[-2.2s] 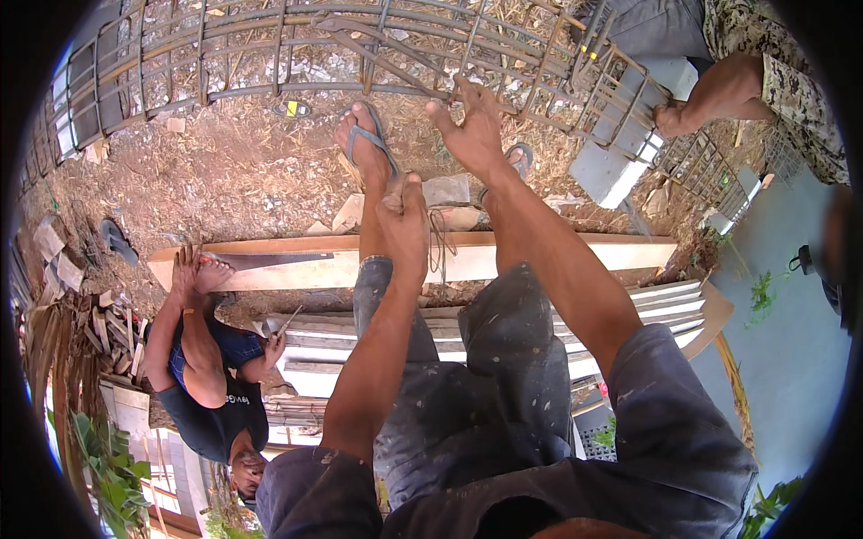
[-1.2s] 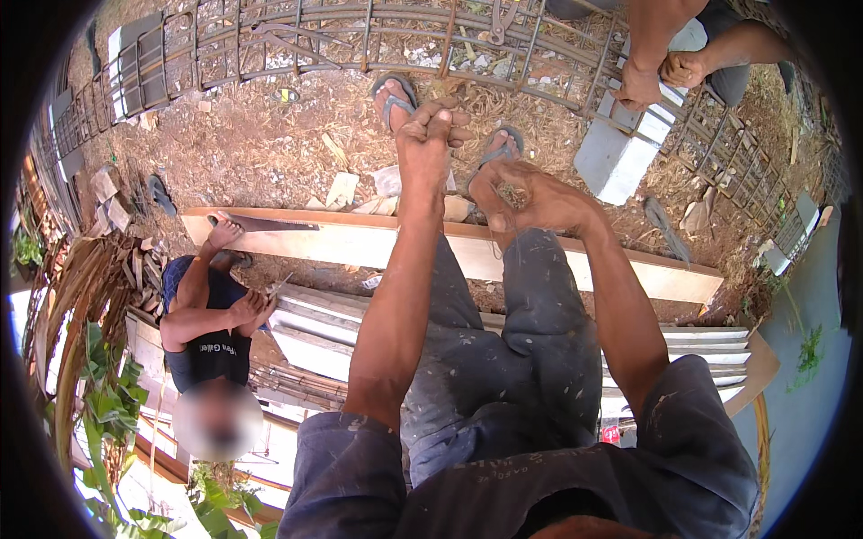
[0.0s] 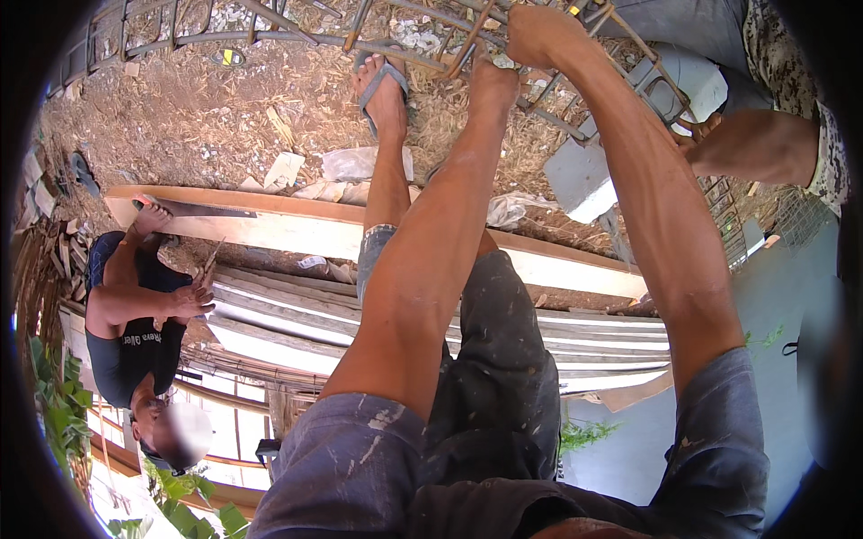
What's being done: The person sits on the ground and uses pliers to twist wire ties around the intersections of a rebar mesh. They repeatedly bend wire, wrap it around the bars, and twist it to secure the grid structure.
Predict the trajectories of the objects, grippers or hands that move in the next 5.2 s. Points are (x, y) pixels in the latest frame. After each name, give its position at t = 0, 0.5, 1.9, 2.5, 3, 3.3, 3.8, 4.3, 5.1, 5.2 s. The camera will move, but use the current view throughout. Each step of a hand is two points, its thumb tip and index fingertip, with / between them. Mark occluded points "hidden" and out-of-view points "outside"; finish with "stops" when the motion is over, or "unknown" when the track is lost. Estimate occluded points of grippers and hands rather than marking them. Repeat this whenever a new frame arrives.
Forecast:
thin tie wire: hidden (531, 107) (524, 112) (518, 105) (473, 39) (470, 43) (500, 116) (504, 106) (547, 149) (549, 151)
left hand: (511, 71)/(495, 47) (497, 62)/(493, 65) (484, 66)/(486, 63) (462, 50)/(472, 55) (447, 2)/(454, 19) (452, 10)/(437, 16) (452, 27)/(440, 26) (458, 29)/(459, 25) (482, 43)/(479, 46) (487, 44)/(482, 46)
right hand: (514, 57)/(520, 46) (519, 25)/(524, 40) (488, 29)/(486, 27) (485, 34)/(488, 29) (481, 41)/(487, 37) (479, 35)/(488, 40) (481, 29)/(485, 42) (476, 23)/(492, 38) (498, 45)/(498, 45) (503, 42)/(501, 41)

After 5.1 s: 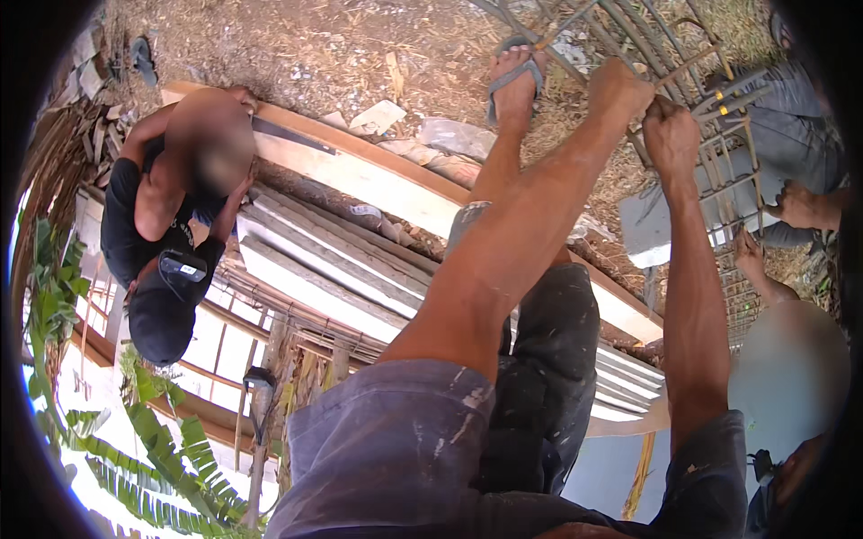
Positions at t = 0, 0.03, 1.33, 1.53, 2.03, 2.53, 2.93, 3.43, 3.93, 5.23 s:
rusty long-handled pliers: (536, 3) (536, 3) (536, 3) (536, 3) (536, 3) (536, 3) (536, 3) outside (737, 120) (634, 152)
thin tie wire: (649, 199) (650, 202) hidden hidden (647, 191) (664, 169) (664, 173) hidden hidden (618, 141)
left hand: (626, 82)/(619, 81) (629, 84)/(622, 82) (624, 71)/(622, 79) (637, 84)/(632, 90) (635, 79)/(627, 88) (637, 79)/(628, 90) (617, 75)/(610, 79) outside (592, 118)/(599, 130) (628, 106)/(627, 122)
right hand: (646, 97)/(641, 93) (652, 97)/(646, 91) (639, 78)/(650, 85) (652, 75)/(657, 80) (638, 103)/(642, 98) (664, 88)/(658, 90) (655, 110)/(646, 111) unknown

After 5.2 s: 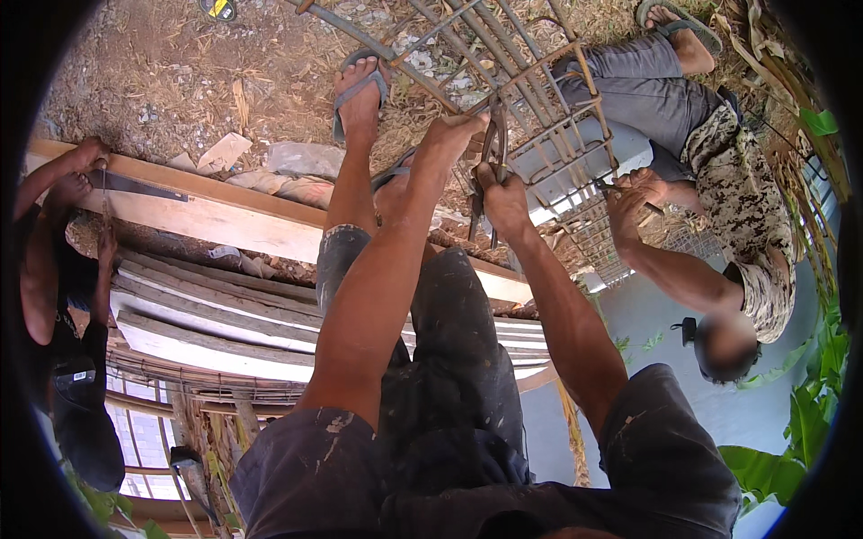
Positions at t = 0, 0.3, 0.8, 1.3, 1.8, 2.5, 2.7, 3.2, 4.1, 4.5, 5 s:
rusty long-handled pliers: (492, 155) (487, 160) (521, 165) (564, 155) (493, 165) (523, 167) (520, 164) (526, 165) (550, 175) (558, 166) (520, 195)
thin tie wire: (475, 146) hidden hidden hidden hidden hidden hidden hidden hidden hidden (471, 172)
left hand: (485, 112)/(483, 126) (487, 117)/(490, 131) (502, 103)/(519, 119) (527, 106)/(537, 108) (525, 128)/(502, 138) (521, 102)/(532, 116) (516, 106)/(532, 122) (521, 108)/(532, 120) (547, 113)/(533, 126) (531, 112)/(530, 111) (518, 126)/(496, 129)
right hand: (479, 163)/(473, 181) (484, 164)/(476, 177) (534, 143)/(506, 156) (564, 189)/(587, 179) (475, 190)/(467, 208) (543, 170)/(516, 194) (539, 178)/(511, 197) (545, 176)/(517, 200) (554, 196)/(543, 213) (564, 204)/(573, 203) (500, 205)/(496, 219)

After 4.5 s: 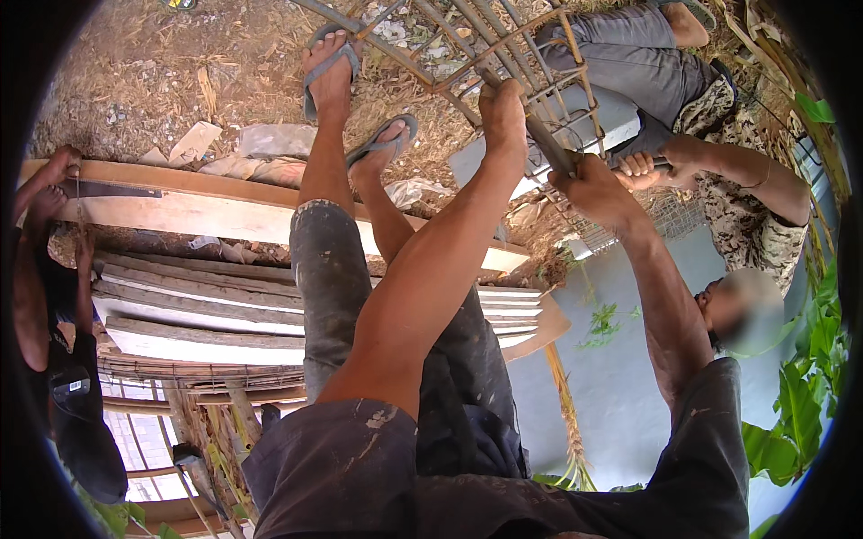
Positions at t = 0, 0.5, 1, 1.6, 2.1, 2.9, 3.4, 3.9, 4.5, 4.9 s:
rusty long-handled pliers: (542, 137) (504, 168) (447, 172) (418, 207) (427, 160) (452, 215) (468, 143) stops
thin tie wire: hidden (450, 145) (415, 133) (411, 156) (400, 147) (524, 172) hidden hidden hidden (519, 132)
left hand: (513, 82)/(512, 81) (499, 96)/(476, 99) (476, 108)/(460, 103) (414, 158)/(403, 168) (418, 131)/(423, 143) (516, 175)/(519, 184) (519, 147)/(525, 124) (514, 147)/(506, 132) (517, 145)/(504, 150) (528, 136)/(524, 144)
right hand: (549, 178)/(558, 176) (481, 179)/(477, 194) (429, 168)/(424, 183) (421, 256)/(404, 248) (444, 200)/(456, 173) (476, 240)/(470, 229) (504, 179)/(492, 183) (540, 170)/(539, 170) (515, 122)/(510, 118) (521, 126)/(515, 121)

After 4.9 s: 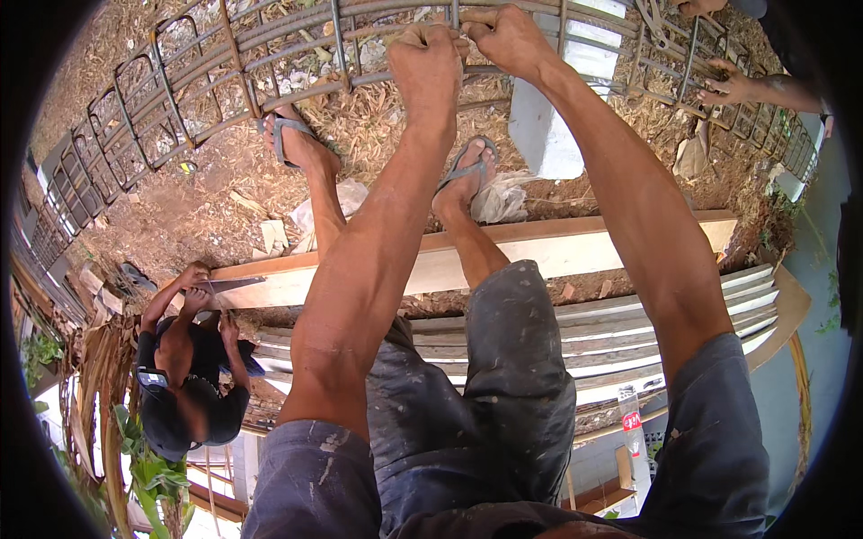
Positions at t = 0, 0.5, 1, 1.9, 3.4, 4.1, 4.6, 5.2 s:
rusty long-handled pliers: (483, 102) (483, 102) (483, 102) (483, 102) (483, 102) (481, 155) (479, 187) (545, 110)
thin tie wire: (462, 35) (432, 27) hidden hidden (528, 140) (465, 82) (443, 124) (488, 156)
left hand: (438, 29)/(457, 41) (410, 33)/(424, 38) (450, 34)/(455, 36) (418, 35)/(428, 39) (479, 87)/(493, 109) (453, 111)/(458, 125) (438, 107)/(451, 95) (466, 68)/(467, 60)
right hand: (477, 28)/(475, 29) (451, 16)/(464, 26) (465, 16)/(475, 21) (460, 19)/(454, 26) (489, 28)/(474, 36) (451, 126)/(453, 108) (444, 154)/(436, 139) (537, 123)/(524, 98)

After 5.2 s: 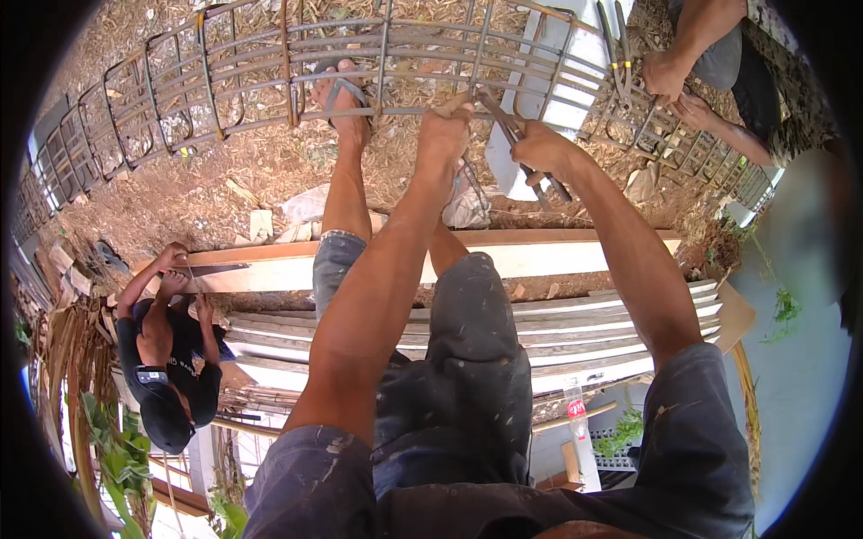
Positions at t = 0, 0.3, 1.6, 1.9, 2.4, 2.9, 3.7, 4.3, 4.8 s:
rusty long-handled pliers: (518, 143) (532, 134) (504, 158) (509, 137) (497, 133) (480, 145) (526, 130) (515, 107) (522, 90)
thin tie wire: (472, 178) (493, 187) hidden hidden hidden hidden hidden hidden hidden
left hand: (466, 108)/(465, 99) (483, 110)/(483, 103) (525, 118)/(505, 134) (505, 98)/(507, 108) (498, 103)/(505, 113) (497, 117)/(501, 127) (508, 101)/(511, 109) (450, 73)/(485, 19) (444, 79)/(486, 30)
right hand: (512, 157)/(504, 132) (522, 146)/(519, 134) (500, 191)/(507, 202) (503, 164)/(525, 197) (511, 142)/(491, 164) (511, 174)/(497, 183) (536, 178)/(563, 149) (524, 145)/(555, 135) (567, 110)/(568, 82)

